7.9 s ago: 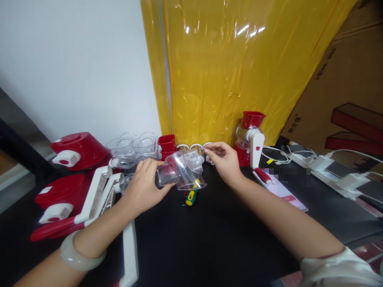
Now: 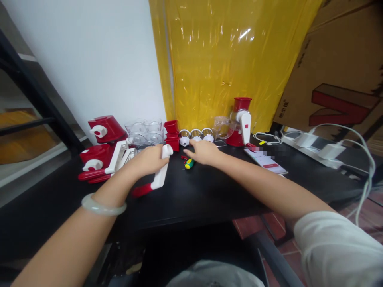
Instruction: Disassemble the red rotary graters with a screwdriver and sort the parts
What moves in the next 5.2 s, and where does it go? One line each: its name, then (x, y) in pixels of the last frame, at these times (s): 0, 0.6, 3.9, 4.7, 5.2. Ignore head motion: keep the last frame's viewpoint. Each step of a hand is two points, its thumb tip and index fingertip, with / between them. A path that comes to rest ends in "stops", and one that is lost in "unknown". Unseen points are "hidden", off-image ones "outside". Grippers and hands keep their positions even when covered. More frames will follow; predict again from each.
white crank handle with red grip: (159, 177) (162, 170) (162, 176) (161, 178) (164, 167)
green and yellow screwdriver: (191, 163) (194, 161) (205, 146) (211, 142) (213, 140)
left hand: (166, 159)/(163, 150) (174, 150)/(175, 140) unknown
right hand: (185, 150)/(191, 146) (185, 161)/(191, 157) (208, 147)/(203, 144) (217, 135)/(213, 140) (220, 132)/(216, 138)

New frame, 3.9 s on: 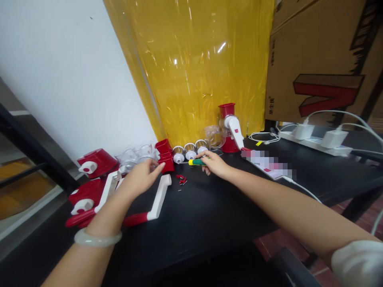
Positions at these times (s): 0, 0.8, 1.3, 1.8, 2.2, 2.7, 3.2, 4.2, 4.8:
white crank handle with red grip: (157, 203) (156, 206) (156, 194) (158, 195) (159, 197) (159, 198) (159, 199) stops
green and yellow screwdriver: (195, 162) (203, 155) (202, 155) (197, 157) (194, 160) stops
right hand: (202, 160)/(196, 158) (209, 147)/(206, 152) (210, 143)/(207, 150) (206, 147)/(201, 152) (203, 150)/(200, 154) (202, 150)/(199, 155) (202, 148)/(199, 154) (197, 153)/(201, 157) (199, 149)/(200, 158)

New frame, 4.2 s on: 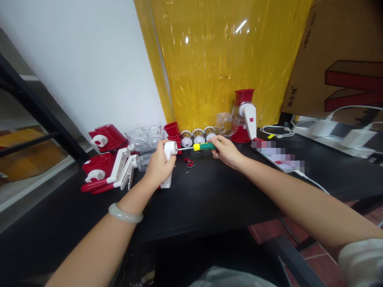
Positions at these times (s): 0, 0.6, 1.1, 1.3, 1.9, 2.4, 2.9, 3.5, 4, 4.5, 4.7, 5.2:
left hand: (173, 156)/(171, 144) (176, 157)/(175, 143) (184, 144)/(178, 147) stops

